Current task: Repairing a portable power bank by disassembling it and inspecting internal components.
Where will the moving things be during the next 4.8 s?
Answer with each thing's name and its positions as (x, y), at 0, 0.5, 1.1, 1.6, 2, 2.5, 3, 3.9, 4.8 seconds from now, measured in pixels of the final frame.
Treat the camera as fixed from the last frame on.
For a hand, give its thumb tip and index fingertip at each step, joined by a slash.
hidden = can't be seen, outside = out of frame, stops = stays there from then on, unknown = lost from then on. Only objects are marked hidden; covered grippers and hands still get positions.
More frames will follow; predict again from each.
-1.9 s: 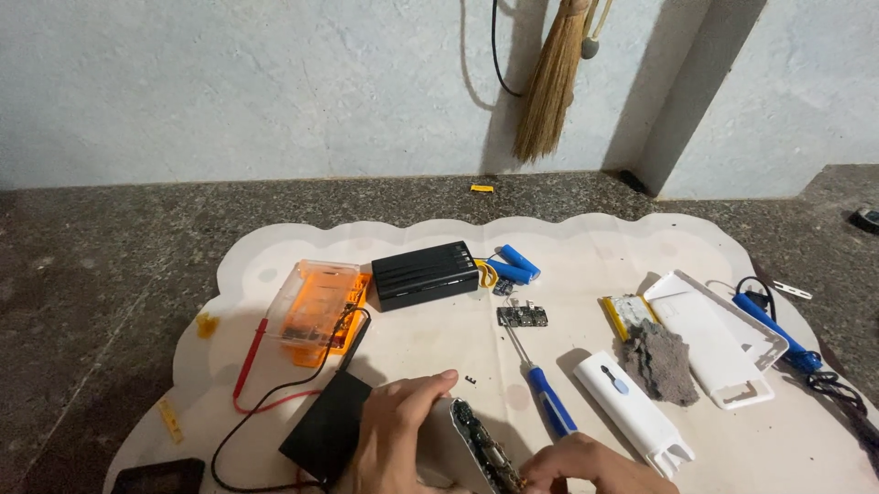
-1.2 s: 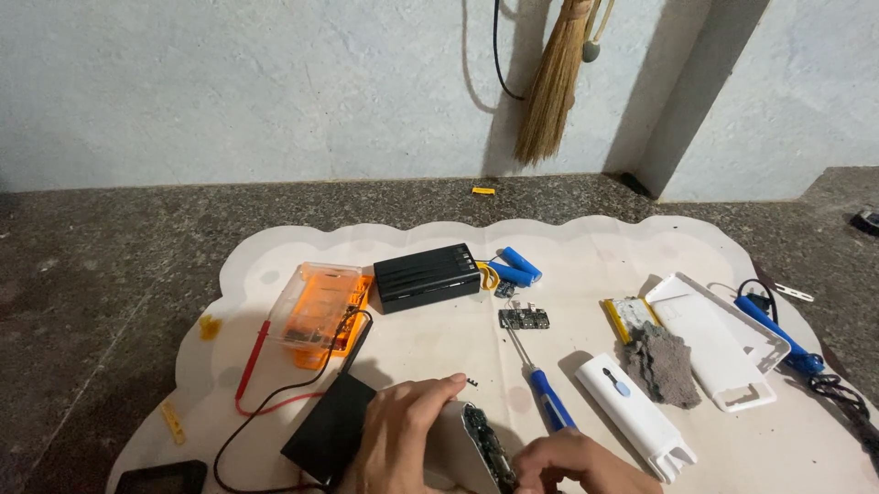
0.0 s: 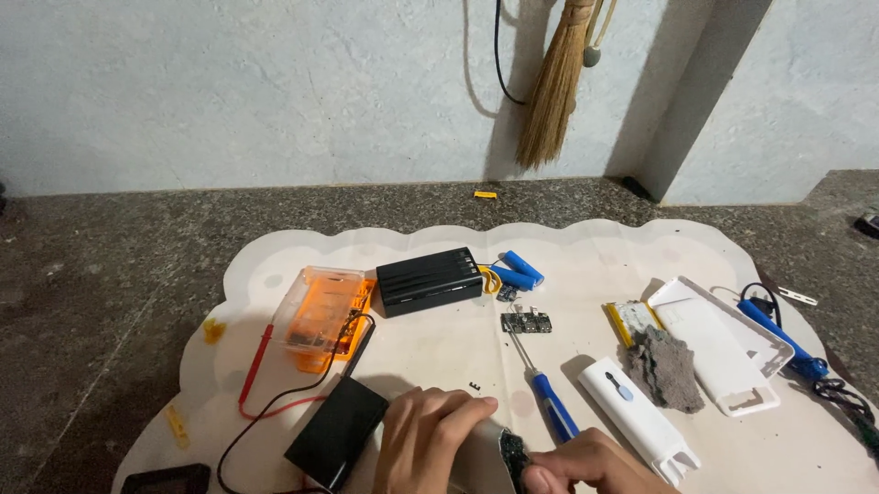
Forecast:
silver power bank: (488, 460) (488, 456) (494, 467) (500, 465) (502, 465) (503, 467) (507, 456) (486, 443) (451, 371)
left hand: (487, 437)/(494, 406) (499, 448)/(497, 409) (515, 456)/(497, 432) (510, 446)/(509, 424) (518, 455)/(516, 422) (520, 449)/(521, 424) (521, 453)/(521, 412) (449, 444)/(457, 436) (426, 373)/(451, 358)
right hand: (527, 466)/(537, 470) (531, 469)/(540, 482) (520, 485)/(513, 442) (517, 484)/(519, 427) (515, 482)/(519, 428) (516, 479)/(520, 430) (538, 444)/(528, 410) (525, 463)/(530, 457) (482, 368)/(492, 360)

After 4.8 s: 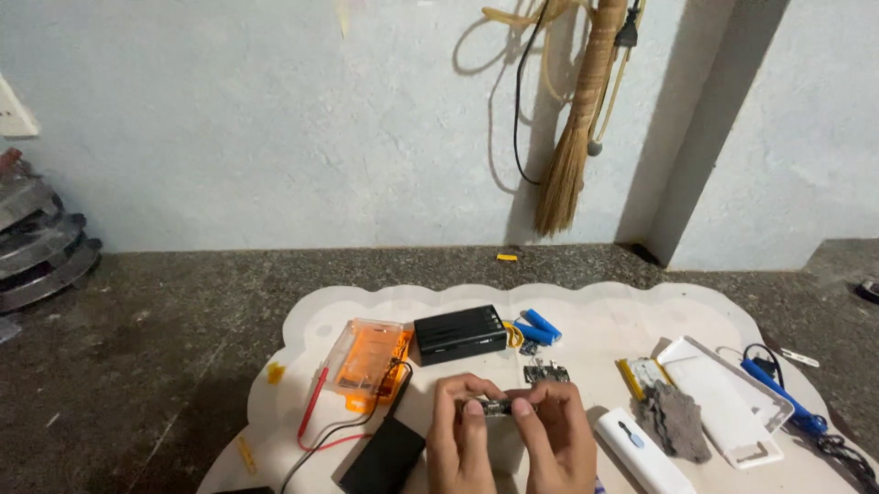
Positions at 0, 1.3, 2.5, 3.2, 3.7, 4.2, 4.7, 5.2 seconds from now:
silver power bank: (492, 410) (500, 409) (501, 414) (496, 421) (501, 422) (480, 436) (487, 464) (510, 434)
blue-handled screwdriver: (599, 487) (599, 487) (599, 487) (599, 487) (570, 441) (562, 419) (575, 435) (707, 431)
left hand: (473, 409)/(492, 398) (484, 398)/(494, 410) (489, 397)/(496, 412) (480, 404)/(495, 414) (512, 416)/(523, 401) (520, 447)/(493, 401) (536, 464)/(495, 419) (536, 459)/(510, 406)
right hand: (517, 410)/(526, 404) (520, 412)/(492, 397) (518, 414)/(494, 397) (516, 417)/(494, 400) (624, 423)/(574, 410) (568, 443)/(574, 423) (576, 456)/(573, 425) (699, 388)/(696, 444)

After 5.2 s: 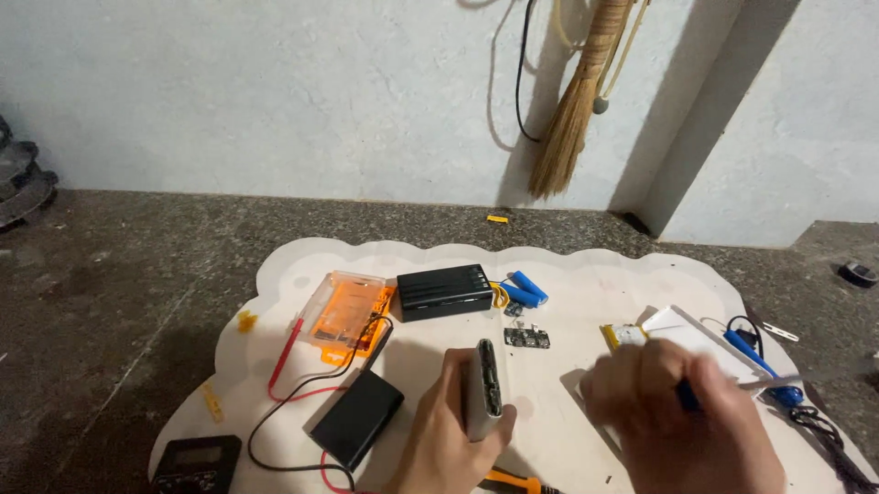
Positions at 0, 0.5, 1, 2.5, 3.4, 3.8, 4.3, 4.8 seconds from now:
silver power bank: (485, 390) (479, 387) (473, 387) (475, 387) (452, 396) (435, 373) (445, 375) (457, 375)
blue-handled screwdriver: (691, 394) (557, 300) (562, 291) (533, 347) (546, 375) (575, 390) (574, 415) (559, 396)
left hand: (509, 415)/(487, 363) (503, 413)/(481, 367) (495, 414)/(481, 367) (507, 408)/(481, 367) (529, 424)/(432, 357) (469, 392)/(459, 381) (477, 390)/(460, 355) (486, 394)/(466, 349)
right hand: (689, 352)/(677, 406) (547, 218)/(559, 315) (530, 253)/(537, 341) (635, 201)/(632, 307) (558, 291)/(533, 351) (628, 363)/(611, 370) (603, 430)/(596, 439) (590, 414)/(577, 425)

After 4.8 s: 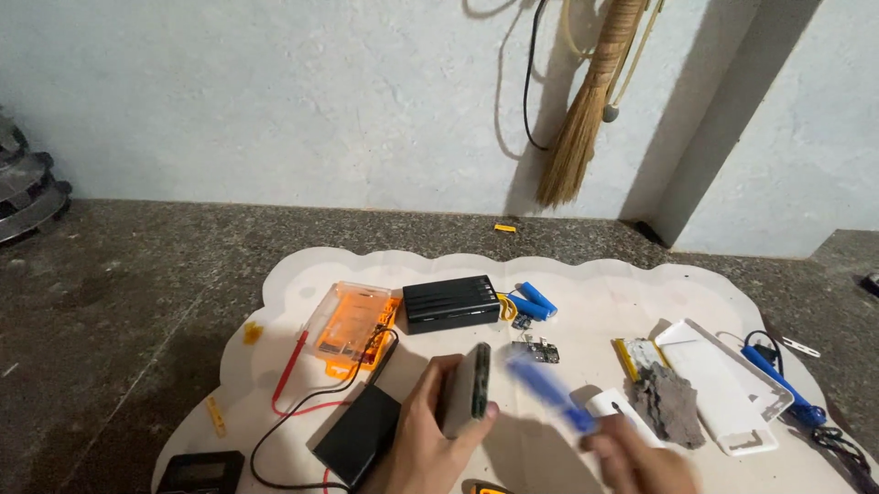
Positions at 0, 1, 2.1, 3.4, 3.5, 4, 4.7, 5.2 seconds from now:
silver power bank: (467, 391) (486, 400) (484, 408) (488, 406) (487, 407) (487, 402) (471, 435) (492, 443)
blue-handled screwdriver: (574, 413) (554, 406) (548, 420) (559, 405) (568, 407) (635, 385) (577, 379) (536, 445)
left hand: (497, 412)/(476, 364) (497, 437)/(482, 371) (499, 438)/(486, 375) (505, 437)/(492, 380) (505, 437)/(494, 380) (503, 437)/(490, 379) (506, 419)/(466, 381) (510, 422)/(487, 393)
right hand: (607, 434)/(593, 444) (592, 429)/(592, 441) (583, 446)/(586, 451) (581, 435)/(577, 433) (590, 432)/(583, 433) (628, 419)/(600, 418) (594, 416)/(576, 422) (565, 447)/(561, 449)

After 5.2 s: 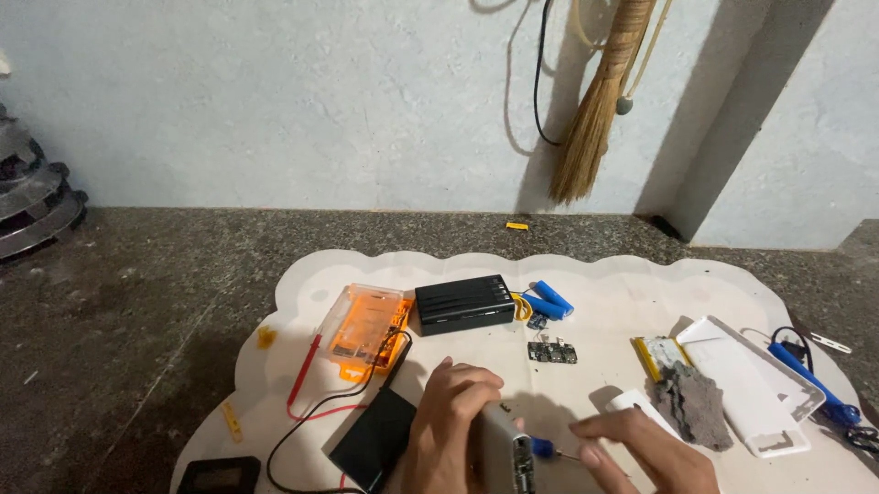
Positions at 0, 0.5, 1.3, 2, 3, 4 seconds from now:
silver power bank: (504, 450) (536, 458) (546, 465) (551, 470) (560, 478) (556, 481)
left hand: (522, 427)/(498, 399) (531, 485)/(541, 410) outside/(546, 422) outside/(553, 423) outside/(576, 433) outside/(572, 443)
right hand: (580, 451)/(576, 453) (566, 492)/(565, 479) (564, 491)/(582, 485) (587, 480)/(579, 484) (595, 456)/(576, 486) (597, 464)/(577, 443)

